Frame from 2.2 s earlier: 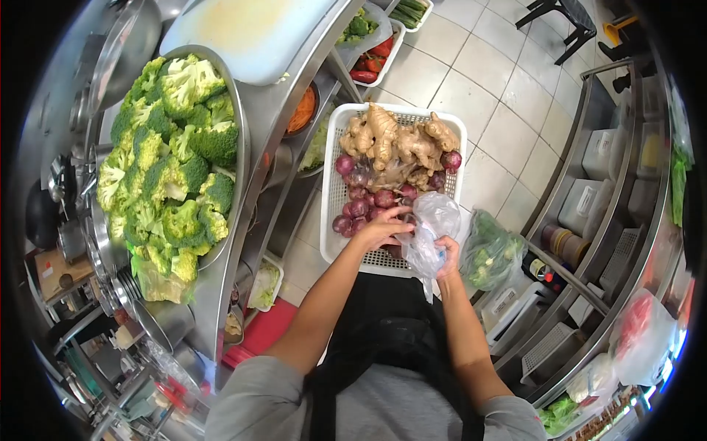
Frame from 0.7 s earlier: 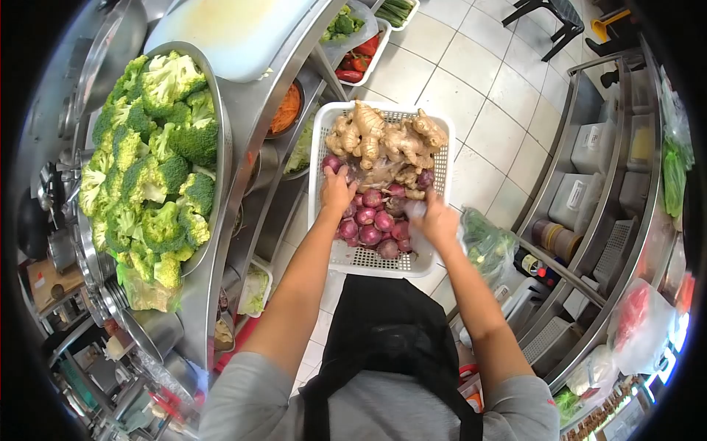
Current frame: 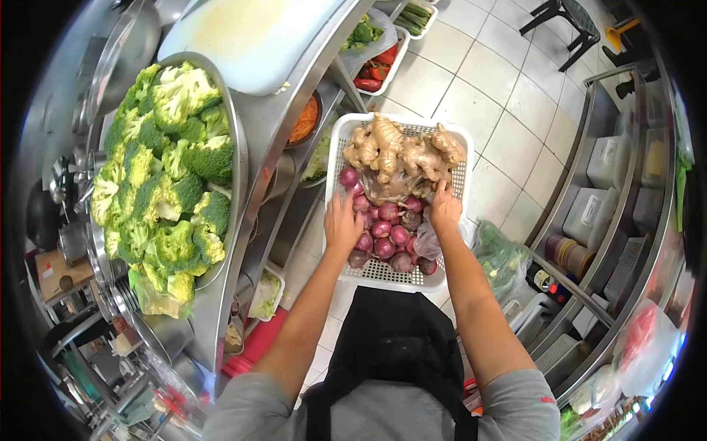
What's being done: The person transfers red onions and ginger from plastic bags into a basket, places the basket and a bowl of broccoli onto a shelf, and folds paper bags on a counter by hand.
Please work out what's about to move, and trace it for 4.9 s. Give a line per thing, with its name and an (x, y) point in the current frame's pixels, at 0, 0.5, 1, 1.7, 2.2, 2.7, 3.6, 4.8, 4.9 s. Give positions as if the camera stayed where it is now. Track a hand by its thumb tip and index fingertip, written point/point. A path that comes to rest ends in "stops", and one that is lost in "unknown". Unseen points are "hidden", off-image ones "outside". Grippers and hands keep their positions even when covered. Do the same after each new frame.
small clear plastic bag: (429, 240) (413, 291) (432, 289) (447, 200) (455, 203) (482, 213) (408, 285) (488, 434) outside
bunch of red onions: (387, 229) (389, 228) (393, 235) (397, 235) (398, 238) (398, 238) (398, 238) hidden hidden
elongated ginger root: (447, 143) (447, 143) (447, 143) (442, 140) (447, 143) (486, 164) hidden hidden hidden
left hand: (362, 213)/(352, 195) (370, 230)/(361, 212) (364, 191)/(352, 176) (392, 239)/(391, 215) (420, 176)/(428, 155) (408, 205)/(424, 181) (406, 286)/(410, 264) (558, 408)/(581, 389) (580, 418)/(611, 406)
right hand: (431, 203)/(444, 186) (405, 269)/(411, 253) (438, 263)/(446, 251) (451, 159)/(459, 139) (455, 162)/(462, 146) (504, 185)/(499, 178) (422, 261)/(406, 256) (499, 432)/(500, 431) outside

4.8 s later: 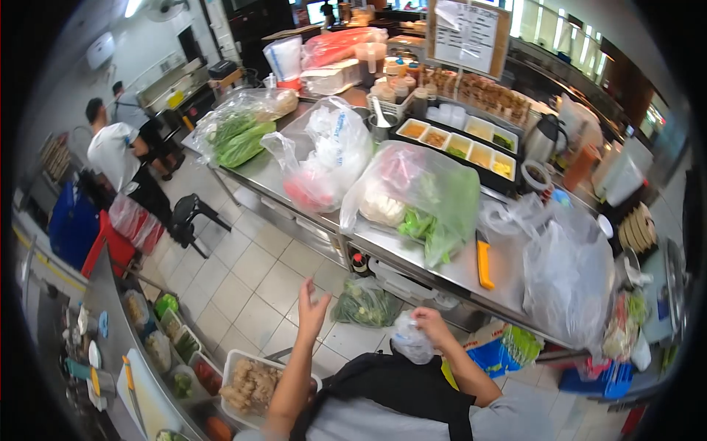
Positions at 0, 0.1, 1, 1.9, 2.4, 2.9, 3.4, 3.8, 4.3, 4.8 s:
small clear plastic bag: (412, 336) (430, 321) hidden hidden hidden hidden hidden hidden hidden hidden
left hand: (330, 294)/(311, 276) (335, 258)/(302, 232) (289, 189)/(286, 186) (291, 168)/(293, 172) (290, 154)/(280, 146) (402, 210)/(413, 182) (395, 208)/(411, 181) (400, 210)/(415, 182) (370, 216)/(372, 188) (334, 360)/(329, 347)
right hand: (412, 322)/(411, 322) (429, 307)/(427, 306) (313, 174)/(310, 164) (300, 176)/(299, 164) (520, 280)/(522, 275) (439, 220)/(458, 204) (552, 250)/(567, 242) (553, 259)/(571, 258) (568, 250)/(576, 247) (369, 309)/(363, 306)

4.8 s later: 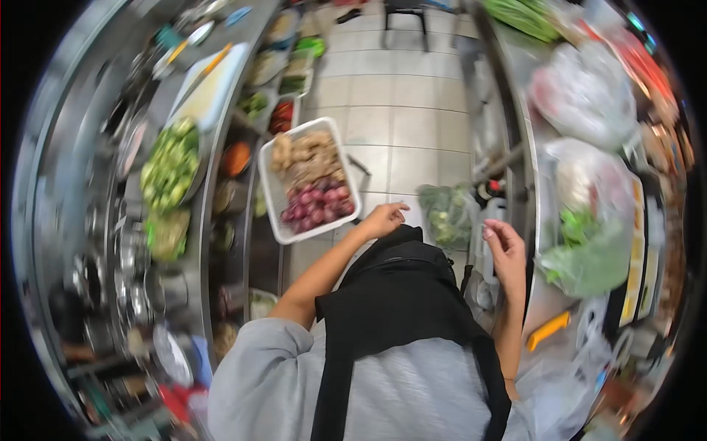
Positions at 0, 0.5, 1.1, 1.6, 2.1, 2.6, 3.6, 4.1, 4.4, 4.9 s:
green plastic bag: (167, 234) (167, 234) (161, 232) (172, 241) (177, 245) (176, 245) (169, 245) (192, 240) (210, 247) (251, 230)
left hand: (396, 221)/(407, 209) (311, 249)/(313, 239) (152, 237)/(144, 239) (171, 255)/(165, 253) (173, 246)/(171, 240) (156, 241)/(162, 248) (154, 257)/(148, 252) (167, 257)/(158, 236) (182, 261)/(171, 239) (210, 233)/(202, 212)
right hand: (488, 236)/(487, 227) (418, 234)/(421, 221) (265, 224)/(268, 218) (172, 240)/(166, 233) (179, 236)/(182, 239) (170, 248)/(172, 244) (182, 259)/(180, 249) (209, 244)/(207, 235) (226, 247)/(220, 234) (270, 236)/(265, 222)

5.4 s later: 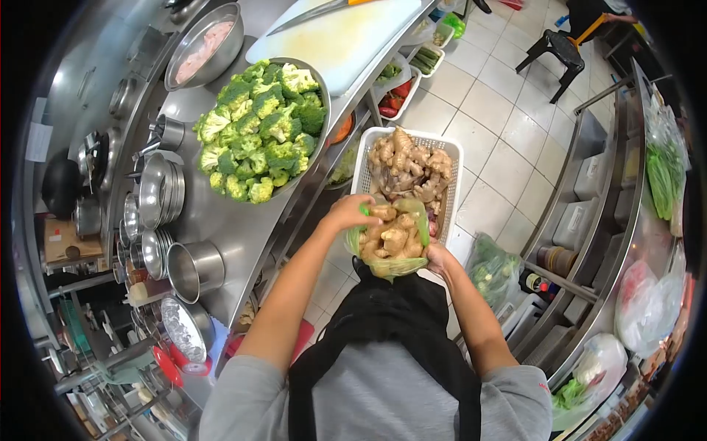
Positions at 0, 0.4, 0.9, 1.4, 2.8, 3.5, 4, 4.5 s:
green plastic bag: (391, 237) (410, 226) (421, 229) (397, 215) (391, 212) (416, 229) (401, 228) (401, 240)
branched ginger root: hidden hidden hidden hidden (391, 205) (379, 178) (384, 185) (384, 185)
left hand: (377, 221)/(372, 204) (388, 168)/(396, 176) (416, 193)/(417, 186) (400, 212)/(395, 195) (388, 222)/(389, 209) (365, 177)/(361, 176) (389, 210)/(382, 213) (390, 243)/(379, 225)
right hand: (411, 250)/(405, 234) (425, 248)/(419, 236) (430, 265)/(425, 246) (421, 244)/(417, 225) (423, 217)/(421, 206) (452, 232)/(446, 229) (411, 232)/(427, 225) (405, 224)/(413, 208)

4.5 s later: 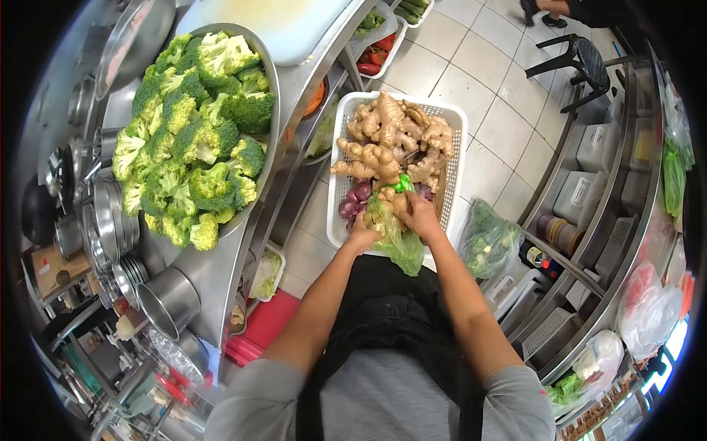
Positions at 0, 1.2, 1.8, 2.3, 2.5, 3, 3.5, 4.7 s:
white perforated plastic basket: (398, 174) (398, 174) (398, 174) (396, 175) (395, 175) (382, 225) (343, 265) (292, 210)
green plastic bag: (395, 232) (399, 239) (361, 232) (334, 224) (335, 216) (342, 284) (326, 321) (301, 273)
large knobby ginger cluster: (392, 207) (449, 185) (424, 163) (424, 163) (424, 163) (424, 163) (424, 163) hidden
left hand: (382, 235)/(367, 212) (376, 238)/(374, 233) (371, 202)/(363, 189) (336, 188)/(325, 180) (340, 181)/(331, 176) (338, 257)/(334, 248) (317, 300)/(315, 293) (293, 251)/(293, 254)
right hand: (399, 215)/(408, 194) (457, 199)/(462, 189) (423, 189)/(435, 179) (452, 201)/(458, 195) (453, 201)/(458, 194) (440, 227)/(443, 224) (384, 257)/(388, 254) (318, 222)/(325, 215)

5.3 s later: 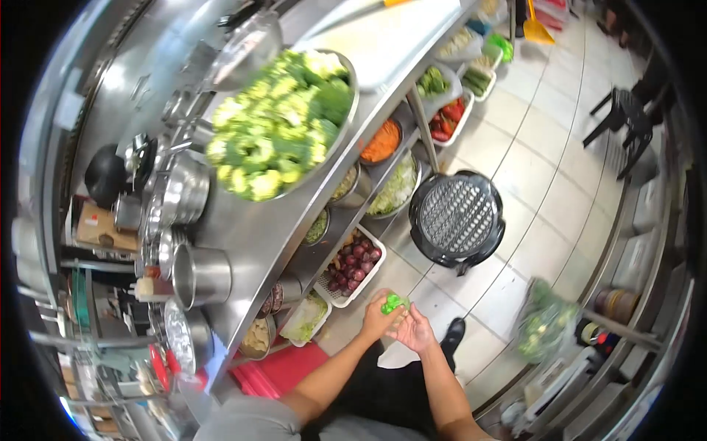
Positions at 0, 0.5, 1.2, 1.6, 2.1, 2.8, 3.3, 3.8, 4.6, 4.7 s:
green plastic bag: (393, 303) (287, 260) (220, 167) (250, 205) (367, 345) (326, 301) (324, 302) (321, 304) (531, 424) outside
steel bowl of broccoli: (282, 121) (282, 121) (270, 126) (326, 177) (428, 320) (355, 259) (355, 256) (360, 256) (360, 256) hidden
left hand: (392, 306)/(389, 293) (280, 247)/(288, 232) (212, 141)/(224, 148) (256, 173)/(263, 169) (368, 325)/(371, 320) (322, 284)/(322, 280) (317, 283)/(321, 279) (315, 296)/(319, 296) (517, 425)/(549, 416) (553, 433)/(583, 418)
right hand: (412, 301)/(390, 300) (326, 238)/(324, 222) (333, 137)/(341, 113) (427, 233)/(431, 189) (483, 349)/(487, 319) (379, 258)/(376, 244) (386, 260)/(372, 265) (391, 269)/(390, 271) (535, 422)/(547, 403) outside/(565, 429)

